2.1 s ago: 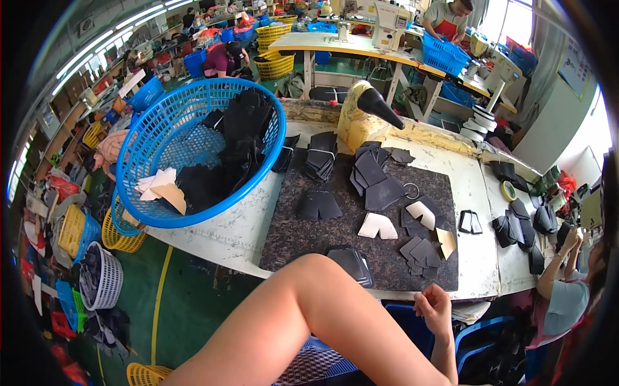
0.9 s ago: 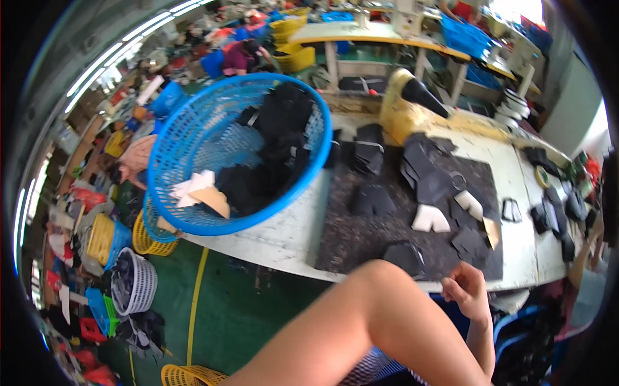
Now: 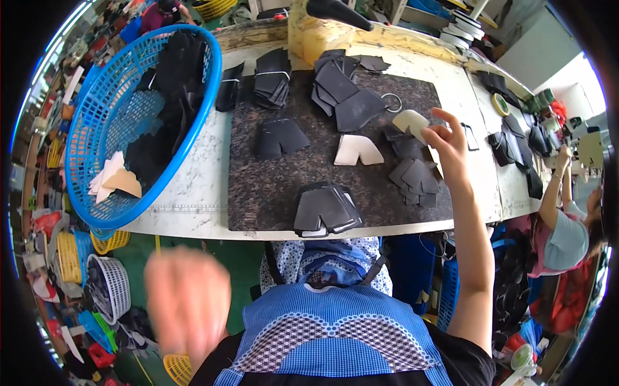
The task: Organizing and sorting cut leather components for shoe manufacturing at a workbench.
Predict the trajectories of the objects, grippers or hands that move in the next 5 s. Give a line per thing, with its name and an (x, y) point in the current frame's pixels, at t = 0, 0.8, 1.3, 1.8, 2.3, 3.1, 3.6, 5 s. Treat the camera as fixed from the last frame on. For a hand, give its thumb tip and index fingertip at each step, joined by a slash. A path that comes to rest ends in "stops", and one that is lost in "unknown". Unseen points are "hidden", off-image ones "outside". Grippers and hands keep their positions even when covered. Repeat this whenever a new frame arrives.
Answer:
white notched adhesive piece: (413, 124) (464, 123) (358, 201) (358, 258) (310, 275) (322, 207) (324, 211) hidden
black notched leather piece: (281, 138) (281, 138) (281, 138) (281, 138) (281, 138) (281, 138) (277, 139) (326, 204)
long black leather piece: hidden (386, 132) (386, 132) (386, 132) (386, 132) (386, 132) (386, 132) (413, 116)
tan backing paper: hidden hidden hidden (361, 274) (406, 278) hidden hidden hidden
left hand: (143, 321)/(178, 345) (367, 146)/(377, 135) (362, 206)/(358, 206) (358, 263)/(373, 220) (291, 271)/(281, 271) (317, 216)/(306, 198) (270, 192)/(263, 187) (339, 170)/(342, 156)
right hand: (422, 132)/(433, 110) (474, 143)/(483, 132) (375, 203)/(368, 202) (363, 254)/(361, 268) (394, 268)/(402, 267) (333, 215)/(356, 221) (300, 149)/(296, 140) (424, 108)/(422, 99)

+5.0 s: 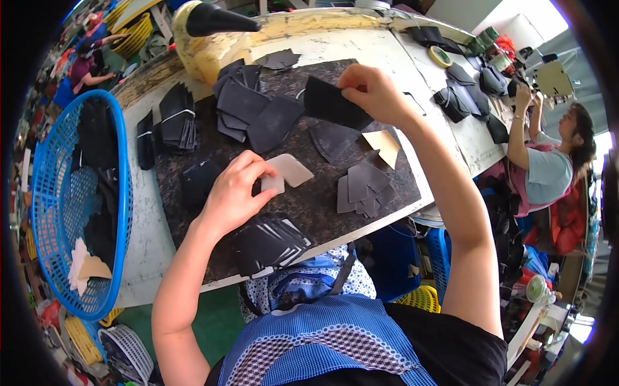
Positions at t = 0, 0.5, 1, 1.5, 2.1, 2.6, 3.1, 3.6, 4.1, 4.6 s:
white notched adhesive piece: (286, 171) (286, 171) (286, 171) (286, 171) (286, 171) (286, 171) (282, 174) (269, 225) (296, 314) (321, 337)
grey notched piece: (367, 181) (367, 181) (362, 196) (306, 302) (248, 251) (263, 246) stops
tan backing paper: hidden hidden hidden hidden hidden hidden hidden hidden (303, 323) (368, 284)
left hand: (270, 192)/(269, 176) (298, 185)/(298, 175) (328, 232)/(337, 213) (300, 312)/(294, 308) (250, 251)/(245, 257) (313, 290)/(297, 242) (273, 189)/(268, 171) (274, 229)/(270, 224) (300, 310)/(297, 285) (312, 373)/(320, 375)
right hand: (346, 91)/(341, 81) (378, 177)/(386, 166) (372, 175)/(368, 163) (325, 296)/(322, 290) (269, 238)/(290, 235) (302, 172)/(307, 163) (293, 173)/(296, 166) (289, 223)/(284, 221) (308, 310)/(317, 313) (374, 266)/(369, 274)

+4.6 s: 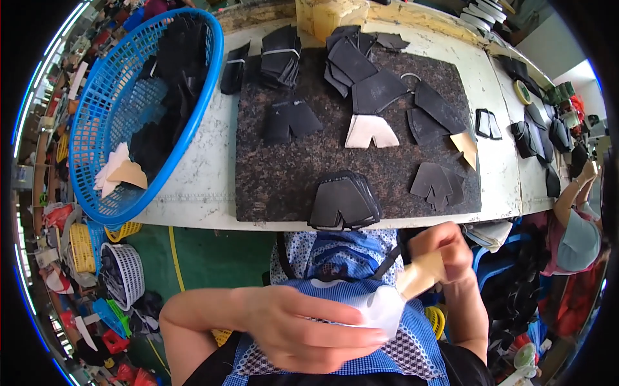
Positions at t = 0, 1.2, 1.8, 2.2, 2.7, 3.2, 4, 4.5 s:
white notched adhesive piece: (372, 309) (327, 199) (327, 199) hidden hidden hidden hidden hidden
black notched leather piece: (291, 120) (291, 120) (306, 81) (353, 198) (348, 199) (349, 205) (349, 205) hidden
grey notched piece: (431, 181) (431, 181) (431, 181) (431, 181) (431, 181) (431, 181) (348, 280) (344, 203)
left hand: (342, 347)/(351, 351) (298, 188)/(274, 161) (306, 163)/(297, 141) (331, 219)/(331, 202) (338, 230)/(343, 222) (384, 192)/(392, 168) (334, 288)/(329, 284) (335, 202)/(320, 211)
right hand: (433, 258)/(425, 264) (339, 145)/(360, 146) (322, 80)/(324, 81) (369, 229)/(364, 217) (364, 188)/(369, 187) (450, 205)/(456, 202) (366, 289)/(366, 288) (367, 207)/(376, 220)

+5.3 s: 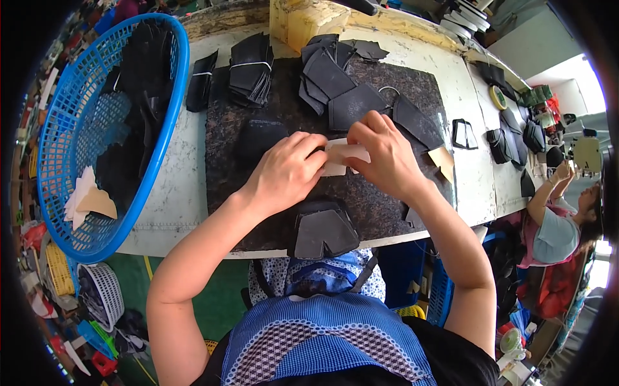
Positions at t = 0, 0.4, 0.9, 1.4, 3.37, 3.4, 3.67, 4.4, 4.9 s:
white notched adhesive piece: (345, 152) (388, 139) (352, 284) (370, 288) (319, 230) (319, 230) hidden hidden hidden
black notched leather piece: (261, 139) (261, 139) (261, 139) (261, 139) (297, 69) (310, 87) (317, 228) (324, 234) (324, 234)
grey notched piece: (421, 199) (421, 199) (421, 199) (421, 199) (421, 199) (421, 199) (421, 199) (409, 202) (418, 209)
left hand: (320, 167)/(323, 157) (367, 173)/(351, 118) (363, 286)/(362, 258) (347, 323)/(356, 324) (269, 182)/(259, 161) (265, 179)/(256, 160) (260, 184)/(261, 174) (394, 197)/(419, 181) (396, 180)/(423, 171)
right hand: (353, 156)/(359, 143) (400, 151)/(405, 151) (373, 280)/(377, 281) (374, 290)/(370, 295) (328, 108)/(327, 102) (351, 113)/(347, 103) (347, 254)/(347, 243) (413, 209)/(429, 198) (429, 224)/(447, 200)

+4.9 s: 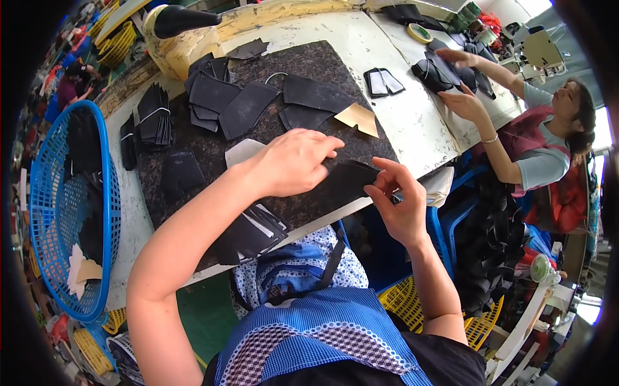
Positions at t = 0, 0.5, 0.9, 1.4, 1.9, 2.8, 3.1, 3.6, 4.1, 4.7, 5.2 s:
white notched adhesive piece: (244, 152) (244, 152) (244, 152) (244, 152) (244, 152) (244, 152) (244, 158) (265, 272) (303, 304) (238, 246) (252, 230)
grey notched piece: (348, 179) (332, 177) (330, 181) (333, 147) (289, 274) (237, 236) (237, 236) (237, 236) (237, 236) hidden hidden
left hand: (314, 160)/(340, 140) (339, 152)/(340, 161) (325, 144)/(320, 136) (314, 180)/(316, 153) (278, 288)/(273, 271) (217, 238)/(198, 244) (200, 196)/(181, 177) (260, 269)/(252, 267) (290, 326)/(293, 327) (227, 260)/(213, 246) (240, 240)/(207, 207)
right hand: (369, 190)/(375, 159) (354, 180)/(354, 156) (360, 221)/(359, 211) (360, 148)/(359, 140) (314, 257)/(310, 248) (271, 194)/(287, 187) (254, 157)/(267, 143) (271, 267)/(266, 265) (305, 293)/(302, 298) (253, 252)/(280, 263) (272, 232)/(301, 227)

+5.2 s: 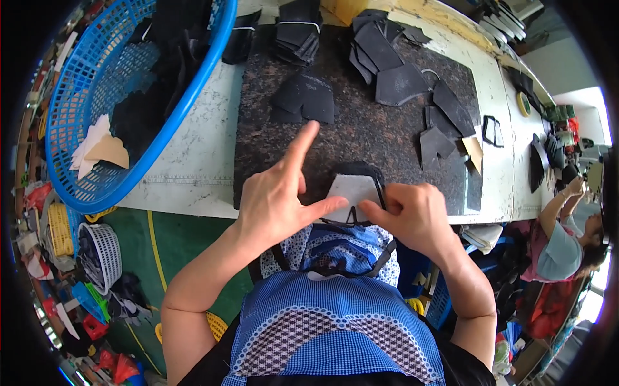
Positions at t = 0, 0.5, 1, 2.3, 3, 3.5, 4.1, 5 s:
black notched leather piece: (305, 97) (299, 92) (365, 192) (374, 214) hidden hidden hidden hidden
grey notched piece: (435, 146) (435, 146) (435, 146) (482, 179) (354, 200) (351, 201) hidden hidden
tan paper-backed notched piece: (474, 152) (474, 152) (474, 152) (474, 152) (474, 152) (474, 152) (447, 164) (402, 262)
left hand: (339, 201)/(324, 150) (298, 147)/(291, 129) (354, 257)/(361, 228) (426, 177)/(424, 149) (344, 196)/(325, 201) (284, 168)/(263, 175) (463, 177)/(464, 165) (403, 291)/(412, 236)
right hand: (369, 207)/(400, 216) (321, 106)/(320, 98) (417, 214)/(422, 198) (475, 192)/(481, 194) (376, 203)/(382, 214) (456, 173)/(465, 176) (441, 207)/(443, 188) (419, 260)/(414, 264)

